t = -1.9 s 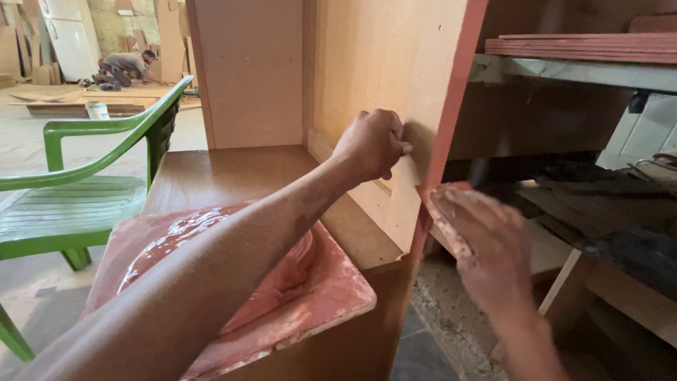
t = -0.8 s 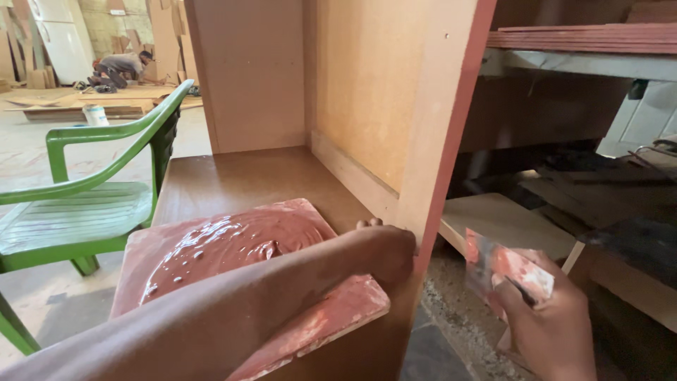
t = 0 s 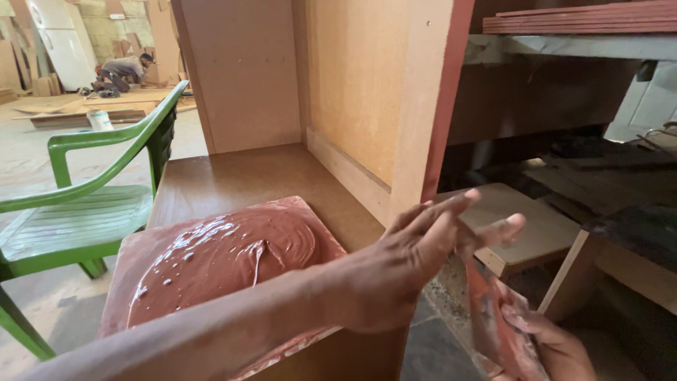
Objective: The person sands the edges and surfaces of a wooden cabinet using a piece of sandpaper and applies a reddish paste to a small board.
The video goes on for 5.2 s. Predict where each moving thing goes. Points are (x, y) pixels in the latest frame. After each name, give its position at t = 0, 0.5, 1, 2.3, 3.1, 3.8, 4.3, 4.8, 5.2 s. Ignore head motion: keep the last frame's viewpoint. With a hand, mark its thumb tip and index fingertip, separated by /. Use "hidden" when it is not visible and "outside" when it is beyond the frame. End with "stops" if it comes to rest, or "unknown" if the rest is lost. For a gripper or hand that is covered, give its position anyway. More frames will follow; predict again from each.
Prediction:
flat metal putty scraper: (501, 323) (614, 306) (348, 347) (276, 349) (359, 263) (321, 253) (285, 279) (283, 274) (308, 265)
square board with reddish paste: (235, 277) (235, 277) (235, 277) (187, 297) (195, 290) (224, 270) (222, 265) (220, 263) (222, 259)
left hand: (408, 275)/(483, 221) (347, 297)/(408, 259) outside outside/(85, 368) outside/(101, 359) (218, 356)/(129, 311) (229, 341)/(130, 292) (243, 331)/(157, 266) (240, 329)/(158, 266)
right hand: (522, 315)/(497, 291) (629, 311)/(607, 278) (475, 290)/(469, 256) (318, 347)/(266, 346) (374, 279)/(347, 275) (319, 265)/(318, 253) (306, 279)/(282, 270) (301, 271)/(277, 269) (335, 258)/(302, 262)

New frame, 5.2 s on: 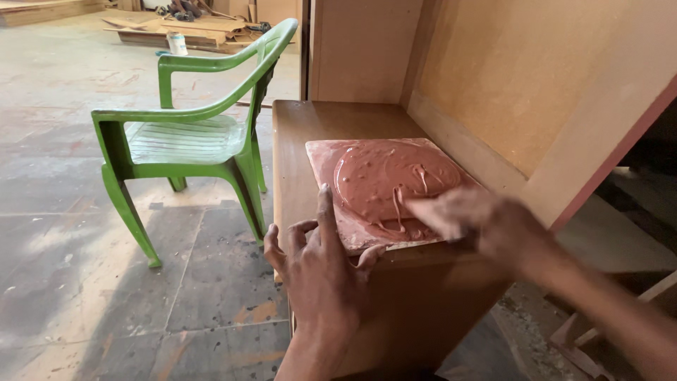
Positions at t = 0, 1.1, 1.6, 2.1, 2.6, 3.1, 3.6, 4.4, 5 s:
flat metal putty scraper: (436, 215) (453, 198) (402, 199) (425, 218) (441, 240) (415, 235) (472, 230) (535, 232) (495, 288)
square board with reddish paste: (391, 188) (379, 186) (379, 180) (389, 181) (394, 187) (390, 188) (392, 189) (399, 190) (414, 173)
left hand: (377, 254)/(322, 183) (370, 249)/(312, 186) (371, 250)/(317, 183) (378, 242)/(323, 180) (367, 251)/(321, 185) (359, 258)/(313, 188) (357, 260)/(312, 186) (377, 254)/(329, 173) (328, 214)/(294, 157)
right hand: (466, 213)/(431, 211) (442, 184)/(444, 189) (394, 165)/(390, 170) (454, 215)/(420, 212) (478, 239)/(443, 233) (432, 239)/(410, 236) (491, 231)/(457, 231) (549, 246)/(544, 229) (495, 299)/(498, 286)

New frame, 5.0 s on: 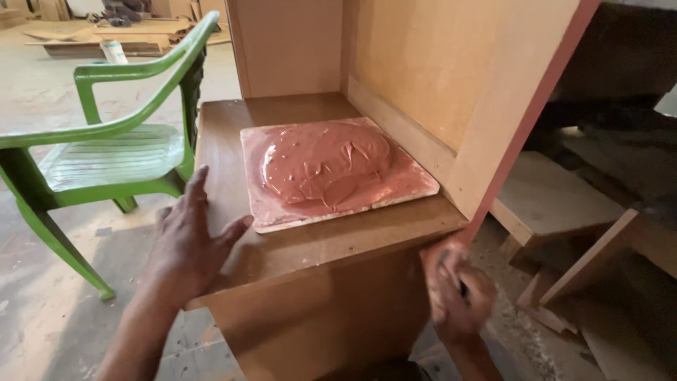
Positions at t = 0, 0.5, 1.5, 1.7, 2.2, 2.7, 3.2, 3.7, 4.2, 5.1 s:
flat metal putty scraper: (439, 271) (439, 281) (513, 231) (523, 255) (466, 275) (472, 251) (478, 271) (423, 229) (483, 248) (351, 279)
left hand: (249, 220)/(200, 161) (228, 218)/(191, 173) (217, 220)/(176, 175) (216, 212)/(184, 179) (211, 210)/(191, 179) (212, 212)/(190, 179) (213, 212)/(189, 181) (215, 212)/(192, 179) (214, 219)/(186, 186) (211, 222)/(182, 190)
right hand: (440, 281)/(442, 268) (436, 305)/(440, 281) (513, 240)/(515, 233) (517, 261)/(521, 243) (477, 277)/(462, 260) (469, 260)/(473, 231) (475, 275)/(480, 245) (413, 248)/(441, 207) (480, 256)/(467, 264) (351, 282)/(341, 275)

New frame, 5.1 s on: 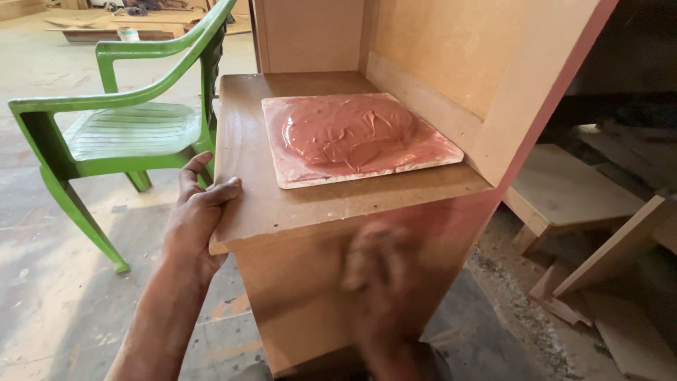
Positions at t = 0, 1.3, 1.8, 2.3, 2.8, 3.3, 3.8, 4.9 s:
flat metal putty scraper: (370, 252) (367, 260) (354, 276) (218, 296) (273, 273) (320, 292) (125, 321) (194, 304)
left hand: (237, 185)/(209, 155) (229, 184)/(203, 155) (224, 180)/(202, 151) (216, 186)/(211, 156) (211, 186)/(201, 155) (212, 184)/(205, 156) (200, 185)/(200, 163) (203, 191)/(195, 169)
right hand: (370, 255)/(360, 247) (365, 270)/(370, 245) (355, 288)/(351, 264) (222, 303)/(224, 259) (260, 291)/(255, 260) (295, 301)/(312, 265) (142, 337)/(139, 293) (189, 315)/(198, 270)

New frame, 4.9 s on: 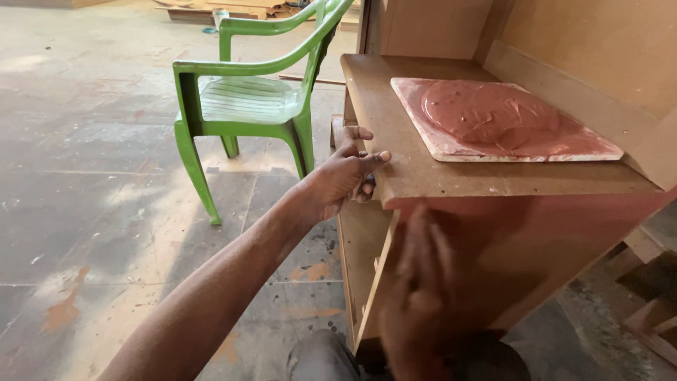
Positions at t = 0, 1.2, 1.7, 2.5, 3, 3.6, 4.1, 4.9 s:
flat metal putty scraper: (415, 243) (478, 245) (365, 283) (552, 274) (417, 343) (608, 308) (641, 257) (586, 253)
left hand: (386, 154)/(369, 137) (385, 150)/(368, 135) (381, 146)/(366, 133) (381, 165)/(360, 156) (331, 241)/(318, 232) (364, 280)/(379, 274) (364, 291)/(378, 280) (353, 292)/(364, 294)
right hand: (412, 251)/(417, 216) (469, 253)/(480, 220) (379, 291)/(386, 263) (550, 292)/(550, 249) outside/(412, 371) (624, 322)/(622, 304) (623, 290)/(627, 284) (566, 258)/(577, 264)

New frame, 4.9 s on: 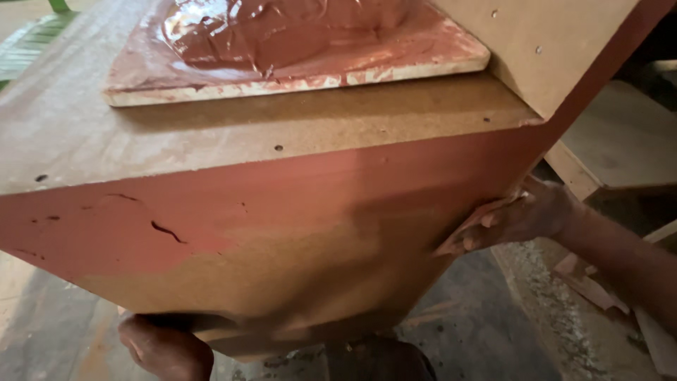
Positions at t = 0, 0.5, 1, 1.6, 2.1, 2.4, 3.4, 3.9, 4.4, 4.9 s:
flat metal putty scraper: (478, 222) (590, 218) (483, 215) (581, 180) (500, 293) (557, 335) outside outside outside outside
left hand: (137, 310)/(169, 305) (158, 293)/(186, 298) (149, 303)/(169, 315) (164, 306)/(190, 295) (137, 318)/(174, 292) (147, 320)/(184, 295) (162, 299)/(200, 295) (72, 350)/(127, 341) (86, 377)/(153, 357) outside/(140, 363)
right hand: (460, 228)/(458, 242) (579, 221)/(565, 215) (473, 213)/(475, 212) (607, 204)/(595, 181) (491, 302)/(492, 282) (539, 340)/(556, 328) outside outside outside outside/(323, 363)

